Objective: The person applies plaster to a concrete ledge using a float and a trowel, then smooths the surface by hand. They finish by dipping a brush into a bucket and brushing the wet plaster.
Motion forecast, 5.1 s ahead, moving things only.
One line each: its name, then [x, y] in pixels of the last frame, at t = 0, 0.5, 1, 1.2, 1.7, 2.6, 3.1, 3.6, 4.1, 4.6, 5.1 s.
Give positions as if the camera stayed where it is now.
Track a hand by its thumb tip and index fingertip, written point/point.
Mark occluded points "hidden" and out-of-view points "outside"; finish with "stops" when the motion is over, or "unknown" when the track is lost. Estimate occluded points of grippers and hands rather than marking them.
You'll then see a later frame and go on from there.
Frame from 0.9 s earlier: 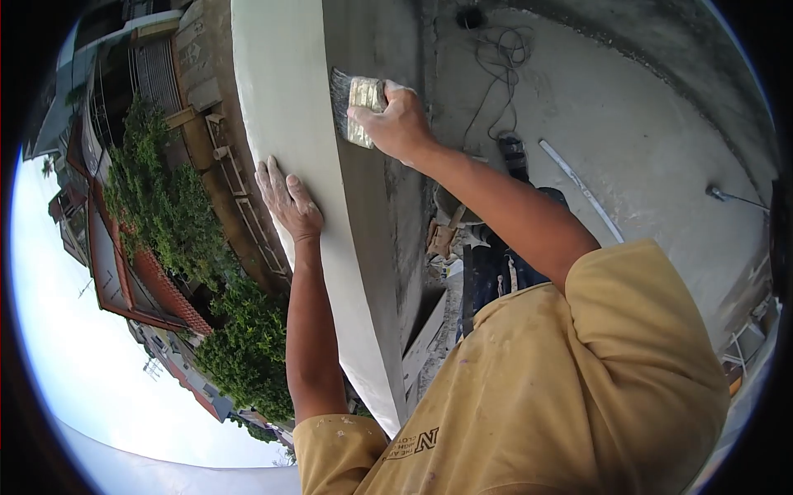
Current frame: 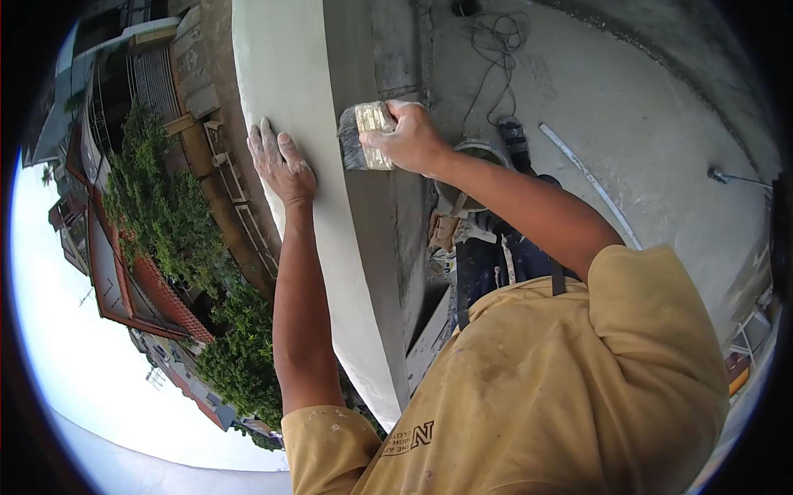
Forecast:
wide wooden plaster brush: [368, 136] [381, 218] [356, 27] [383, 221] [359, 96] [378, 62] [451, 220] [492, 158] [466, 160] [466, 174] [364, 40]
left hand: [284, 135]/[264, 120] [284, 134]/[264, 120] [283, 135]/[264, 121] [284, 135]/[264, 120] [283, 135]/[264, 120] [286, 131]/[264, 119] [289, 130]/[268, 119] [289, 135]/[269, 120] [307, 140]/[291, 121] [289, 134]/[272, 117] [283, 134]/[264, 120]
right hand: [366, 137]/[370, 123] [379, 219]/[381, 199] [352, 46]/[363, 38] [380, 214]/[383, 192] [355, 92]/[366, 87] [372, 57]/[384, 48] [447, 220]/[460, 211] [488, 161]/[498, 161] [458, 162]/[464, 165] [461, 175]/[466, 169] [366, 46]/[368, 34]

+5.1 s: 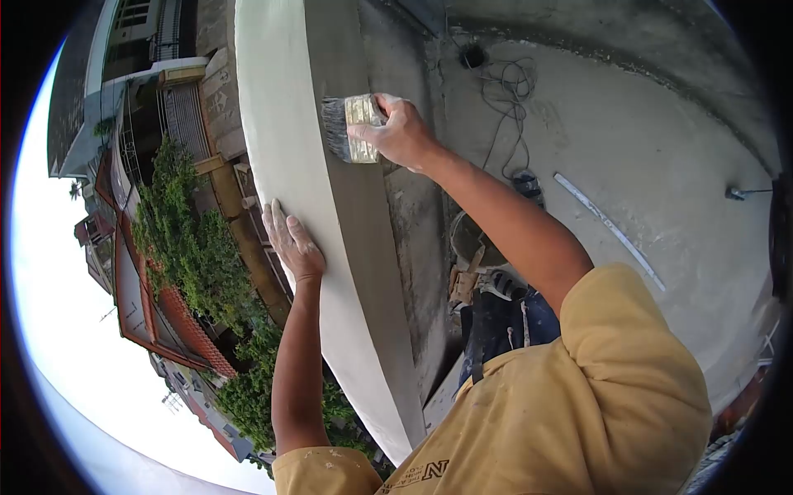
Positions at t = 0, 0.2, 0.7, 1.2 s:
wide wooden plaster brush: [356, 129] [376, 219] [370, 195] hidden
right hand: [357, 137]/[360, 121] [372, 209]/[371, 189] [370, 198]/[370, 179] [339, 16]/[338, 4]

